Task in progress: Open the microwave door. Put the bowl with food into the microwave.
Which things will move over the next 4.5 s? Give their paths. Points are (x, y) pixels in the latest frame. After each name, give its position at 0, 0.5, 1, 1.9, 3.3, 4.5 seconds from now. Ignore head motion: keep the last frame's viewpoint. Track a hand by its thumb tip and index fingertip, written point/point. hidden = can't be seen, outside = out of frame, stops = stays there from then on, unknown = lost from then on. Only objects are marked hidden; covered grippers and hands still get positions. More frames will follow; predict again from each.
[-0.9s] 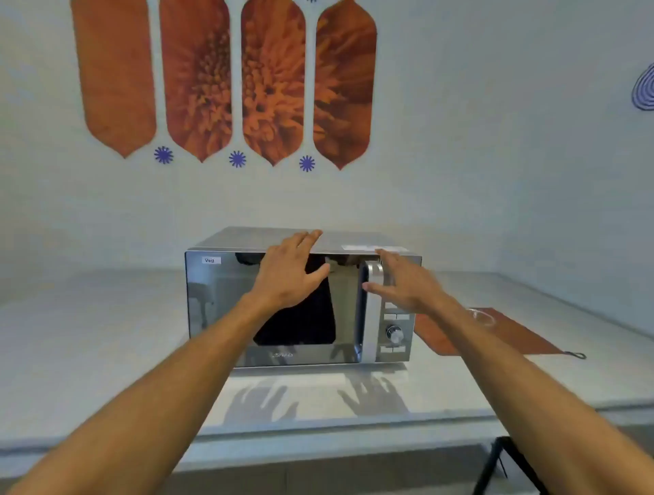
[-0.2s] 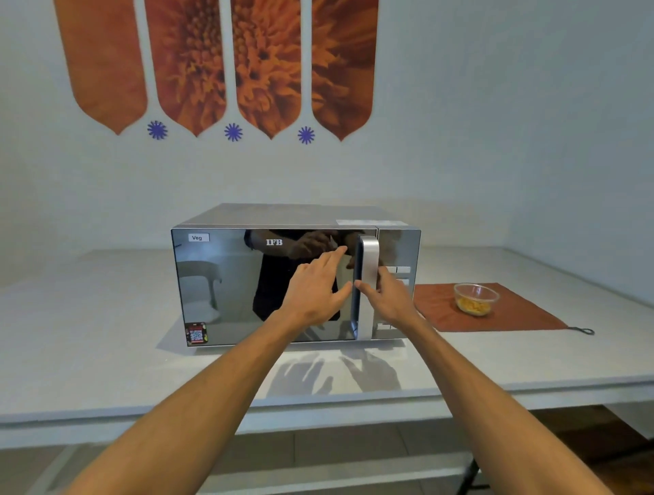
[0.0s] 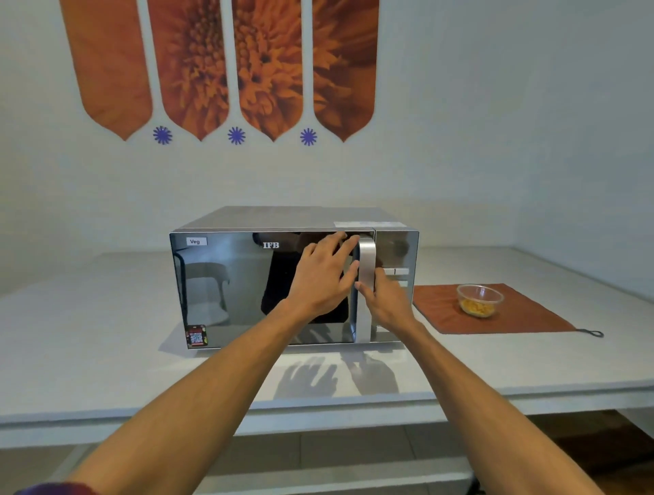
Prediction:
mirrored microwave door: (274, 289) (285, 289) (278, 292) (209, 375) hidden (45, 395)
left hand: (356, 261)/(354, 234) (366, 240)/(359, 223) (368, 242)/(364, 231) (321, 178)/(325, 234) (487, 286)/(476, 283) (463, 293)/(465, 299)
right hand: (354, 280)/(369, 271) (358, 281)/(367, 274) (357, 288)/(366, 285) (281, 354)/(297, 285) (503, 305)/(504, 296) (469, 315)/(489, 288)

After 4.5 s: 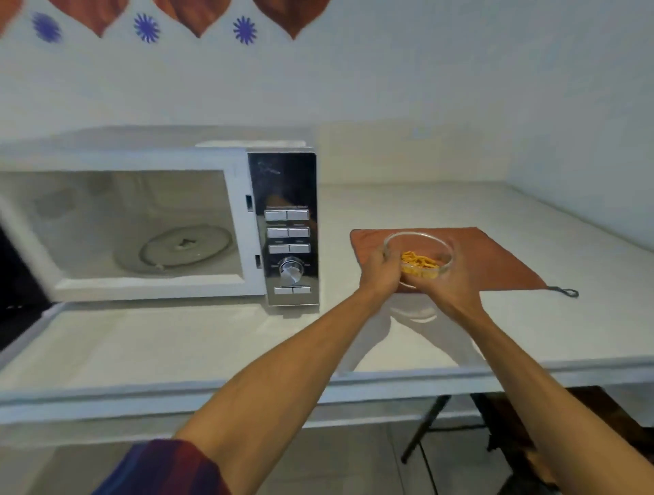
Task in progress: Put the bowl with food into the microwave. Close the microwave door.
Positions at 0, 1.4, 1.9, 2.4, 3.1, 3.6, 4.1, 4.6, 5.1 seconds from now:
mirrored microwave door: (15, 291) (15, 291) (15, 291) (15, 291) (15, 291) (15, 291) (15, 291) outside (13, 306)
glass bowl with yellow food: (417, 259) (146, 235) (167, 228) (169, 226) (174, 226) (169, 234) (169, 234) hidden hidden
left hand: (394, 245)/(400, 253) (121, 233)/(133, 237) (149, 228)/(156, 231) (150, 228)/(152, 233) (155, 225)/(165, 232) (123, 228)/(120, 226) outside outside outside
right hand: (394, 276)/(433, 238) (120, 254)/(175, 212) (143, 231)/(191, 208) (150, 236)/(197, 207) (154, 237)/(200, 207) (139, 244)/(161, 215) outside/(30, 191) outside outside

